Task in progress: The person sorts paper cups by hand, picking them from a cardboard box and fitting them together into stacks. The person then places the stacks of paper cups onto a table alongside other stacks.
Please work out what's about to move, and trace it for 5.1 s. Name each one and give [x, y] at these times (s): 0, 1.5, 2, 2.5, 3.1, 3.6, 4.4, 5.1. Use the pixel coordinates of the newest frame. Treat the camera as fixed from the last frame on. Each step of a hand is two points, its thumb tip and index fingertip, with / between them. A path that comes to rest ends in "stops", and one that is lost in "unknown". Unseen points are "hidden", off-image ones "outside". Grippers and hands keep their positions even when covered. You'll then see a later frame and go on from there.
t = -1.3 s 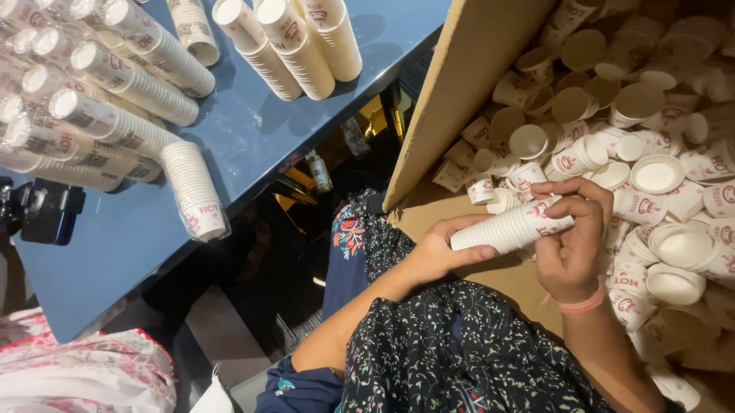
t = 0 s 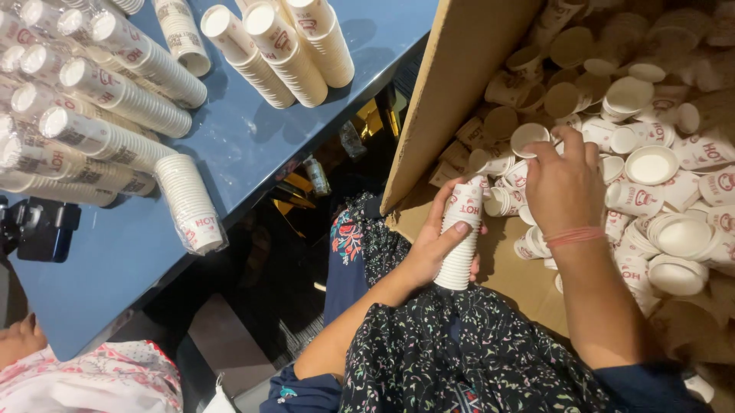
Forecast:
tall stack of paper cups: [462, 233] [469, 260] [462, 252] [456, 253] [186, 178] [213, 108] [255, 87] [259, 78]
white printed paper cup: hidden [539, 192] [533, 189] [474, 217] hidden hidden hidden hidden
white printed paper cup: hidden hidden hidden hidden [477, 193] [477, 193] [477, 193] [473, 178]
left hand: [466, 227]/[462, 180] [476, 274]/[492, 215] [470, 253]/[481, 197] [469, 246]/[476, 197] [191, 182]/[109, 144] [225, 105]/[159, 98] [280, 123]/[224, 98] [329, 152]/[259, 132]
right hand: [536, 168]/[533, 141] [542, 201]/[561, 154] [525, 208]/[541, 158] [494, 240]/[466, 231] [444, 250]/[444, 218] [429, 248]/[426, 216] [430, 244]/[427, 218] [475, 208]/[467, 178]

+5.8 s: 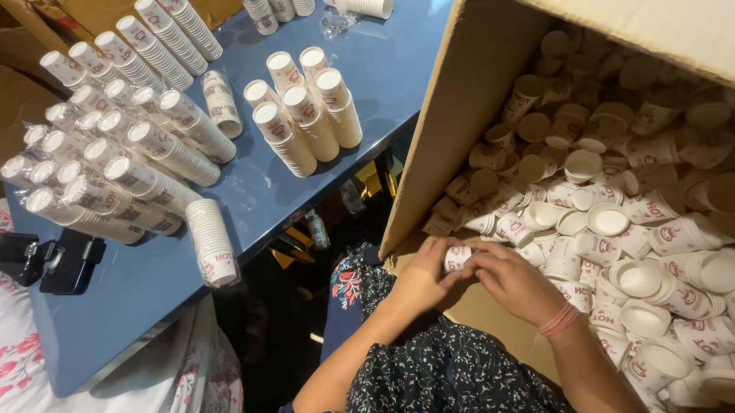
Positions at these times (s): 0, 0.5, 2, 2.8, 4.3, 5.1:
short stack of paper cups: hidden hidden [485, 263] [484, 268] [473, 272] [457, 268]
right hand: [476, 277]/[469, 275] [470, 279]/[469, 247] [473, 277]/[485, 247] [472, 282]/[476, 254] [463, 288]/[473, 267] [472, 290]/[463, 258]

